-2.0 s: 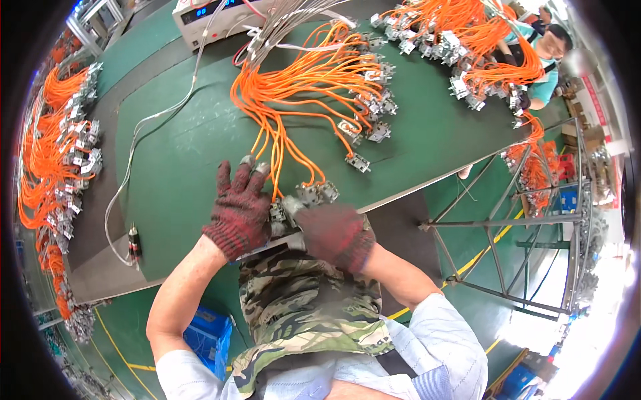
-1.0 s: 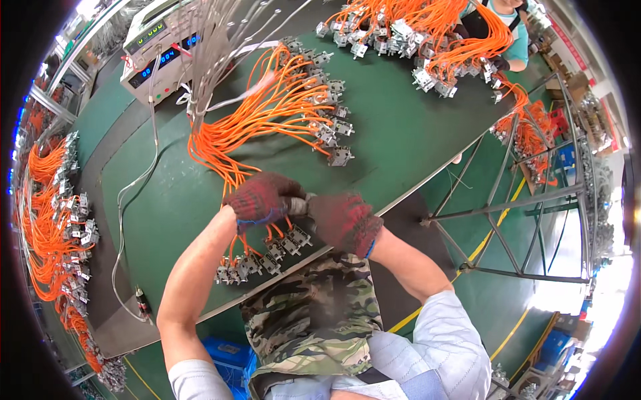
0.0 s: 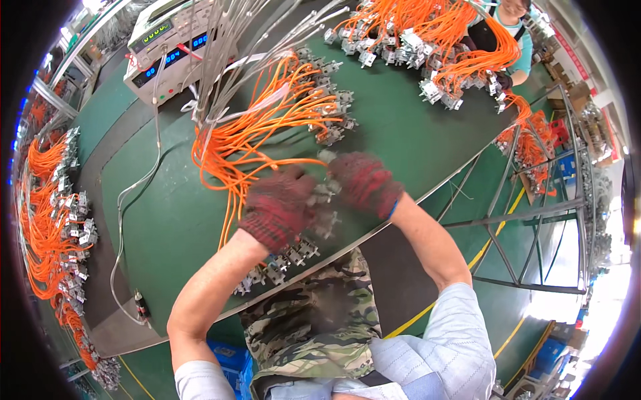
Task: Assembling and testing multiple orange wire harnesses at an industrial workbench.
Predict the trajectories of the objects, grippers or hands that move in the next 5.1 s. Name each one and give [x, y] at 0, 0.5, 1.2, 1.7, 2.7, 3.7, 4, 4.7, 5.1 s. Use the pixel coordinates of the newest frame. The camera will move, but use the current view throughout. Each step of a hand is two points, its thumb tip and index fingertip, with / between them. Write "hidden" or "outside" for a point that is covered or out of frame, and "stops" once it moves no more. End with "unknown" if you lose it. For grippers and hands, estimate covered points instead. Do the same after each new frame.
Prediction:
tied bundle of orange wire harnesses: [248, 145] [248, 162] [253, 154] [248, 153] [246, 160] [244, 156] [245, 154] [242, 151] [241, 149]
left hand: [314, 200]/[318, 184] [439, 340]/[468, 300] [228, 141]/[172, 114] [220, 96]/[215, 101] [211, 104]/[212, 95] [210, 101]/[209, 94] [208, 103]/[207, 93] [214, 103]/[211, 98] [212, 105]/[208, 101]
right hand: [336, 181]/[332, 162] [335, 179]/[337, 139] [330, 127]/[331, 75] [321, 199]/[316, 164] [333, 182]/[325, 165] [286, 215]/[285, 177] [275, 226]/[277, 193] [334, 124]/[334, 91] [328, 131]/[329, 111]

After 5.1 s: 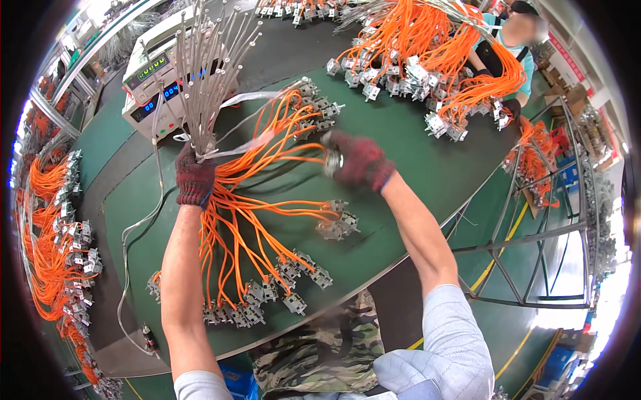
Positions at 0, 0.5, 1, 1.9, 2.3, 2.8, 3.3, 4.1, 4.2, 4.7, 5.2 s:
tied bundle of orange wire harnesses: [243, 192] [239, 188] [242, 184] [244, 194] [250, 194] [255, 185] [243, 191] [241, 185] [243, 185] [239, 193] [239, 210]
left hand: [211, 146]/[207, 140] [211, 146]/[208, 140] [210, 151]/[207, 145] [215, 151]/[212, 147] [220, 197]/[206, 186] [313, 171]/[318, 161] [315, 153]/[313, 153] [325, 142]/[322, 130] [326, 146]/[326, 131] [333, 143]/[333, 127] [315, 160]/[300, 146]
right hand: [330, 173]/[331, 151] [326, 125]/[320, 96] [328, 166]/[325, 148] [334, 187]/[336, 177] [360, 159]/[363, 138] [348, 160]/[346, 142] [349, 147]/[347, 126] [341, 135]/[348, 122] [342, 130]/[347, 117] [333, 110]/[331, 95] [340, 131]/[332, 121]

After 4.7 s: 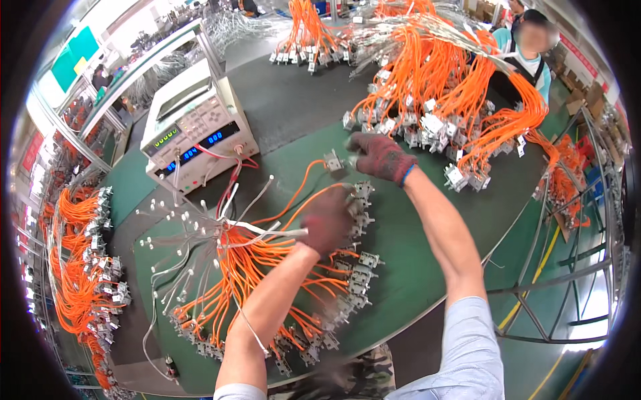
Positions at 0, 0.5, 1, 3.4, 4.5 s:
tied bundle of orange wire harnesses: [258, 260] [263, 272] [268, 270] [256, 273] [256, 273]
test probe with grey cable: [171, 368] [171, 368] [171, 368] [295, 390] [416, 236]
left hand: [353, 205]/[353, 188] [335, 222]/[322, 206] [334, 253]/[331, 243] [165, 320]/[166, 314] [280, 313]/[289, 303]
right hand: [354, 169]/[352, 152] [362, 189]/[355, 178] [391, 236]/[392, 225] outside [415, 233]/[420, 219]

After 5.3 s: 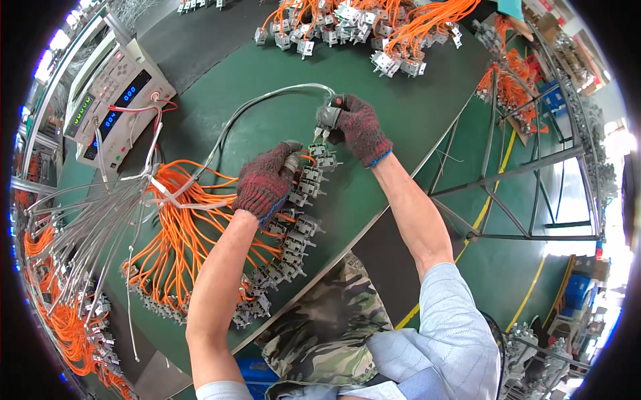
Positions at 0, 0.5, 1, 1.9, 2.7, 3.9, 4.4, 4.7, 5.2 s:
tied bundle of orange wire harnesses: [195, 220] [196, 219] [188, 218] [207, 193] [197, 214] [201, 215] [199, 216] [197, 216] [203, 211]
test probe with grey cable: [327, 120] [326, 123] [327, 127] [297, 135] [333, 145] [335, 165] [327, 184] [310, 188] [324, 187]
left hand: [294, 157]/[295, 148] [295, 157]/[295, 149] [281, 171]/[288, 151] [275, 162]/[278, 149] [278, 176]/[276, 163] [280, 175]/[278, 157] [281, 175]/[279, 158] [281, 177]/[280, 156] [266, 199]/[262, 173]
right hand: [320, 112]/[324, 107] [318, 120]/[325, 113] [315, 138]/[323, 123] [289, 153]/[291, 134] [322, 146]/[333, 137] [317, 169]/[328, 161] [307, 185]/[318, 173] [293, 197]/[305, 185] [308, 191]/[321, 183]

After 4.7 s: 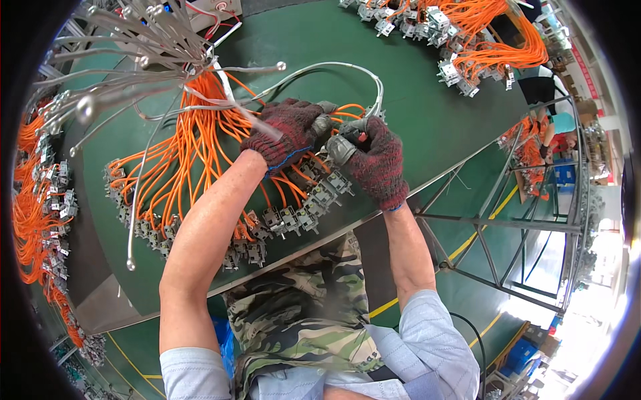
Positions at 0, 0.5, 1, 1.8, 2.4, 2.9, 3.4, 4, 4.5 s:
test probe with grey cable: [353, 142] [370, 145] [374, 162] [345, 153] [357, 181] [355, 191] [343, 204] [329, 205] [320, 205]
left hand: [323, 125]/[327, 107] [304, 137]/[308, 112] [285, 156]/[290, 138] [285, 157]/[288, 142] [287, 155]/[286, 140] [292, 151]/[291, 136] stops
right hand: [334, 144]/[348, 139] [355, 142]/[367, 141] [360, 159]/[374, 163] [326, 156]/[338, 148] [343, 177]/[357, 174] [341, 192]/[354, 184] [328, 204]/[347, 196] [309, 205]/[329, 197] [300, 205]/[322, 198]

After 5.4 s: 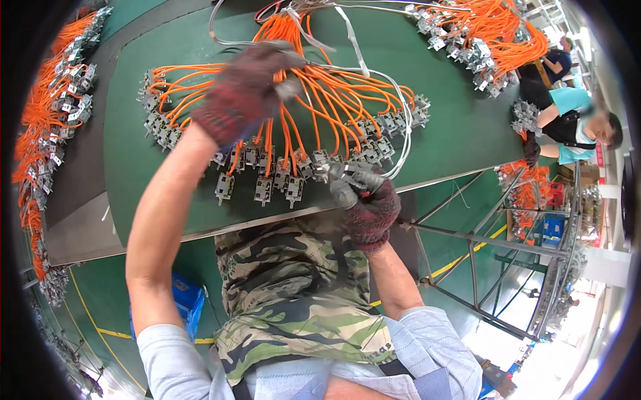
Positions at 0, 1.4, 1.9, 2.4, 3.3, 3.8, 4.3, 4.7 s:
tied bundle of orange wire harnesses: [280, 88] [293, 74] [290, 80] [291, 77] [292, 75] [286, 77] stops
test probe with grey cable: [346, 176] [417, 112] [404, 134] [401, 142] [410, 122] [445, 168] [389, 132] [385, 132]
left hand: [293, 84]/[297, 59] [199, 122]/[183, 103] [187, 144]/[176, 121] [189, 143]/[179, 120] stops
right hand: [335, 188]/[348, 173] [423, 107]/[427, 110] [408, 125]/[412, 128] [396, 144]/[407, 141] [402, 122]/[417, 120] [457, 171]/[478, 170] [382, 133]/[390, 130] [376, 133]/[383, 127]

